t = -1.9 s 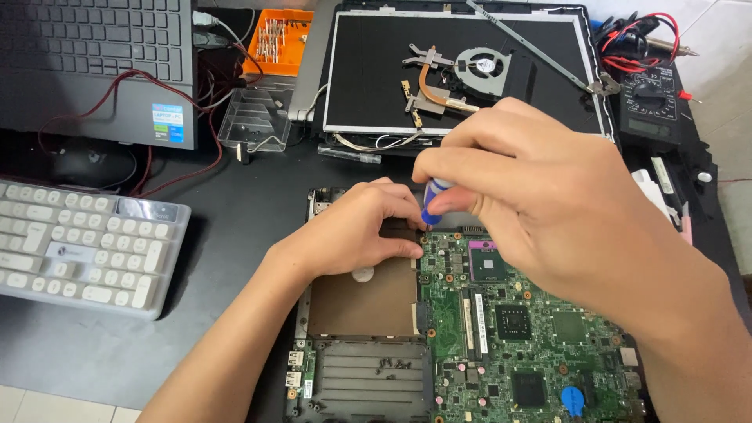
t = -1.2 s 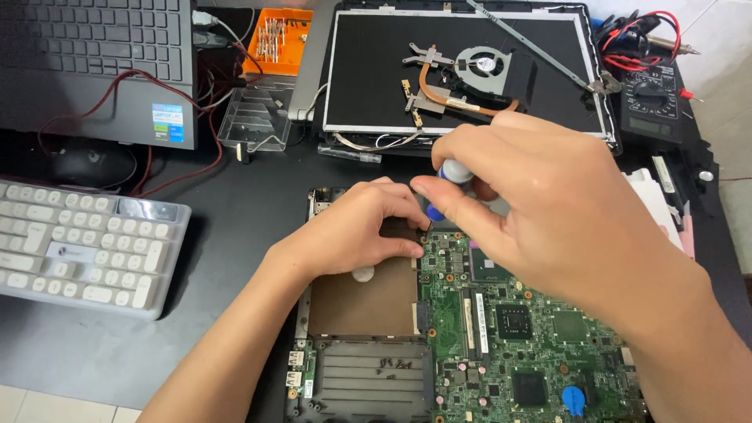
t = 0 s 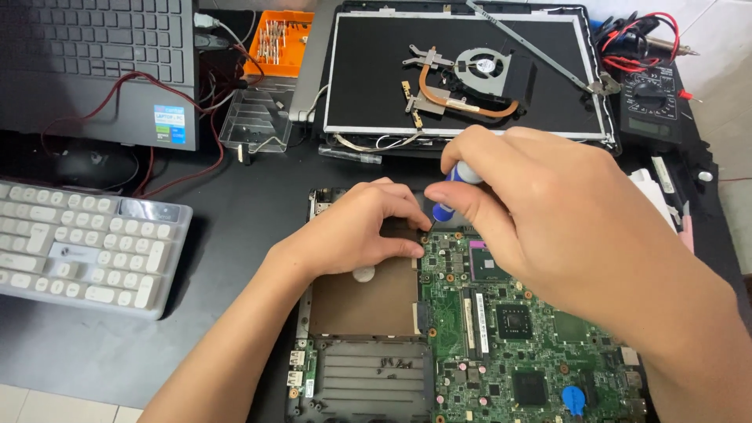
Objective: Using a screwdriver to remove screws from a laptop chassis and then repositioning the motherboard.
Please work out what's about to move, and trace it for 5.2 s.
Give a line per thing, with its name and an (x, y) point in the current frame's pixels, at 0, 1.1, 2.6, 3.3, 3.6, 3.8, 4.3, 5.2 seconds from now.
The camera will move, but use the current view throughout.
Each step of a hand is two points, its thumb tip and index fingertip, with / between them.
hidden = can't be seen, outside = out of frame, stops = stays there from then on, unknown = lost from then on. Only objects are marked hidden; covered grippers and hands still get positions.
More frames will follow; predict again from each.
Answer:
blue and grey screwdriver: (450, 197) (454, 198) (406, 189) (372, 137) (376, 139) (378, 139) stops
left hand: (421, 257)/(428, 234) (421, 257)/(429, 234) (426, 226)/(442, 210) (400, 169)/(407, 178) (401, 172)/(408, 180) (403, 173)/(407, 187) (408, 174)/(411, 188) (411, 173)/(409, 186)
right hand: (441, 191)/(456, 177) (438, 180)/(477, 178) (395, 226)/(429, 129) (398, 354)/(424, 371) (416, 359)/(427, 374) (412, 361)/(424, 375) (394, 363)/(409, 368) (468, 239)/(466, 238)

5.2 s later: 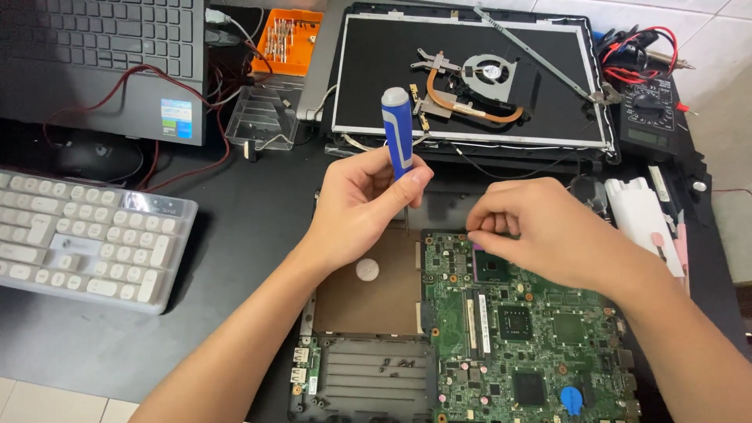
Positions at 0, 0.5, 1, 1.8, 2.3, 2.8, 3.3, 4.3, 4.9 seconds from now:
blue and grey screwdriver: (399, 143) (406, 150) (411, 152) stops

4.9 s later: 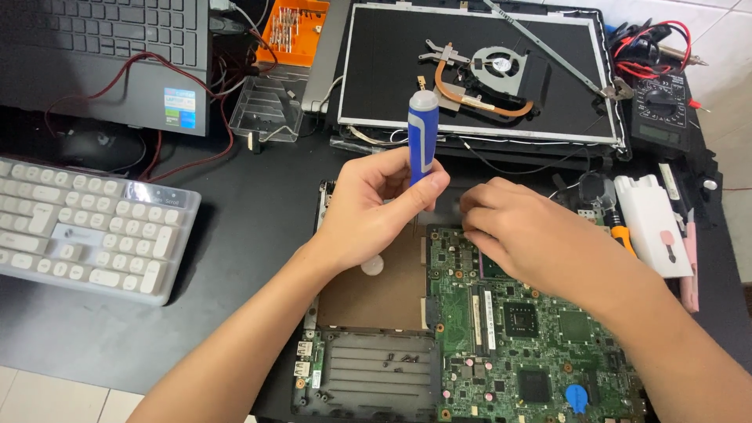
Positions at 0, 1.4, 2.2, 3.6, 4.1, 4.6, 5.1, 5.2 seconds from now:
blue and grey screwdriver: (423, 147) (423, 148) (447, 145) (506, 165) (513, 173) (519, 176) (526, 179) (525, 181)
left hand: (443, 178)/(439, 193) (444, 179)/(440, 197) (472, 184)/(481, 184) (508, 196)/(504, 210) (523, 210)/(514, 196) (525, 204)/(530, 203) (515, 198)/(540, 187) (528, 217)/(534, 188)
right hand: (469, 238)/(475, 241) (472, 240)/(469, 239) (522, 193)/(515, 167) (522, 159)/(497, 115) (521, 164)/(502, 145) (543, 152)/(516, 145) (548, 150)/(525, 152) (535, 156)/(529, 162)

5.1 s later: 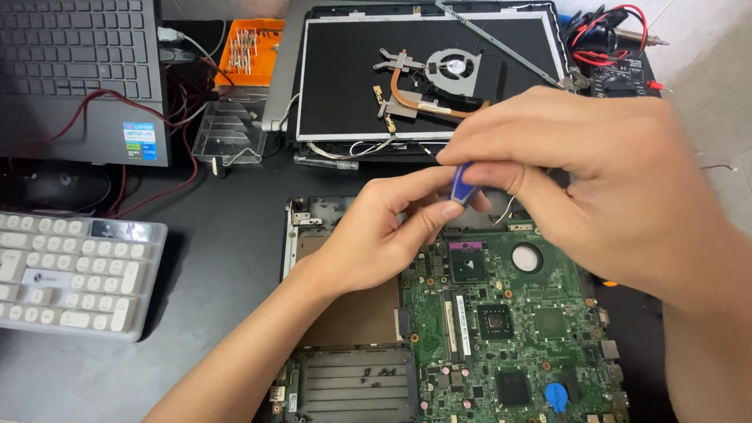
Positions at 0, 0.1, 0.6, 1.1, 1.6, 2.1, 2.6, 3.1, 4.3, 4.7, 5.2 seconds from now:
left hand: (458, 204)/(484, 190) (472, 222)/(478, 191) (465, 217)/(477, 190) (462, 212)/(478, 193) (464, 217)/(467, 206) (463, 214)/(473, 207) (459, 212)/(471, 210) (455, 209)/(473, 213) (453, 215)/(473, 207) (457, 218)/(473, 202) (464, 227)/(482, 196)
right hand: (475, 157)/(452, 161) (464, 163)/(459, 170) (469, 156)/(448, 154) (467, 150)/(450, 153) (461, 161)/(443, 156) (468, 151)/(449, 158) (475, 148)/(449, 144) (474, 150)/(462, 153) (449, 189)/(464, 171) (454, 173)/(464, 158) (476, 151)/(463, 159)

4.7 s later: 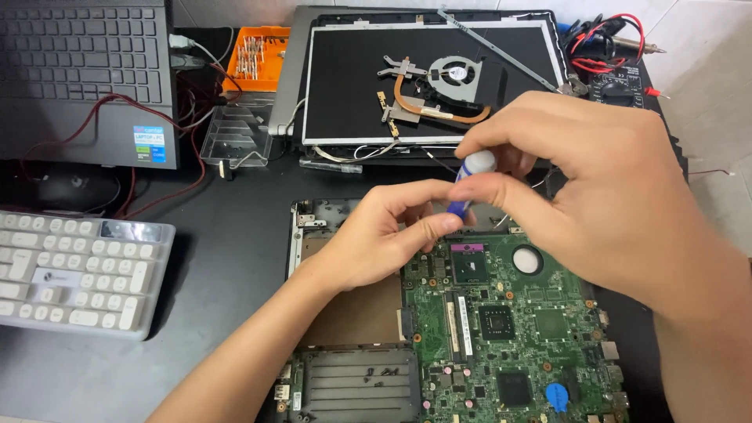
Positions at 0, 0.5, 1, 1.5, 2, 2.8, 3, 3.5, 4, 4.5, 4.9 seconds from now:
left hand: (459, 221)/(473, 205) (465, 229)/(483, 199) (454, 215)/(480, 210) (457, 219)/(475, 214) (463, 219)/(477, 199) (470, 230)/(472, 225) (468, 229)/(461, 235) (458, 220)/(480, 217) (463, 223)/(457, 233) (462, 226)/(472, 205) (451, 212)/(471, 222)
right hand: (456, 177)/(465, 162) (477, 155)/(464, 163) (485, 169)/(451, 159) (480, 167)/(446, 140) (479, 167)/(453, 158) (460, 181)/(459, 167) (441, 195)/(464, 172) (478, 168)/(457, 162) (460, 189)/(449, 162) (445, 190)/(461, 174) (482, 172)/(448, 171)

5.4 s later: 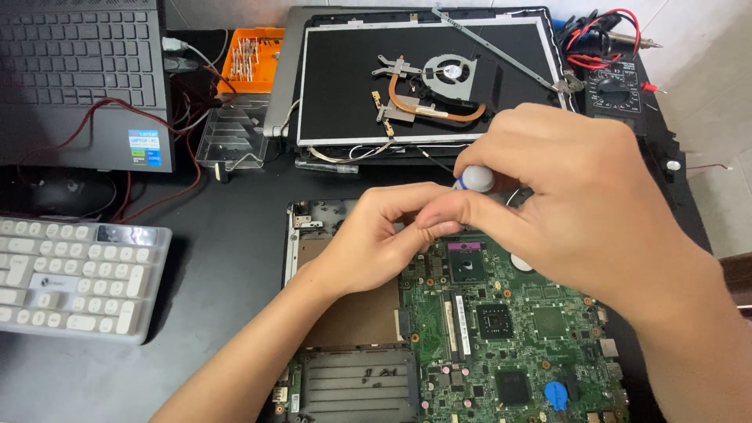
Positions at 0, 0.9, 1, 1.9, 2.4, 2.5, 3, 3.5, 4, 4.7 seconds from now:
left hand: (453, 222)/(465, 222) (445, 212)/(472, 211) (451, 217)/(473, 203) (457, 224)/(469, 206) (452, 218)/(474, 199) (461, 229)/(473, 208) (451, 218)/(466, 222) (428, 253)/(437, 237) (426, 250)/(431, 241) (426, 249)/(430, 243)
right hand: (436, 197)/(468, 184) (503, 162)/(441, 157) (465, 167)/(456, 159) (438, 193)/(461, 174) (470, 167)/(453, 161) (467, 166)/(463, 169) (475, 173)/(447, 163) (477, 177)/(455, 178) (445, 196)/(463, 188) (473, 182)/(473, 170)

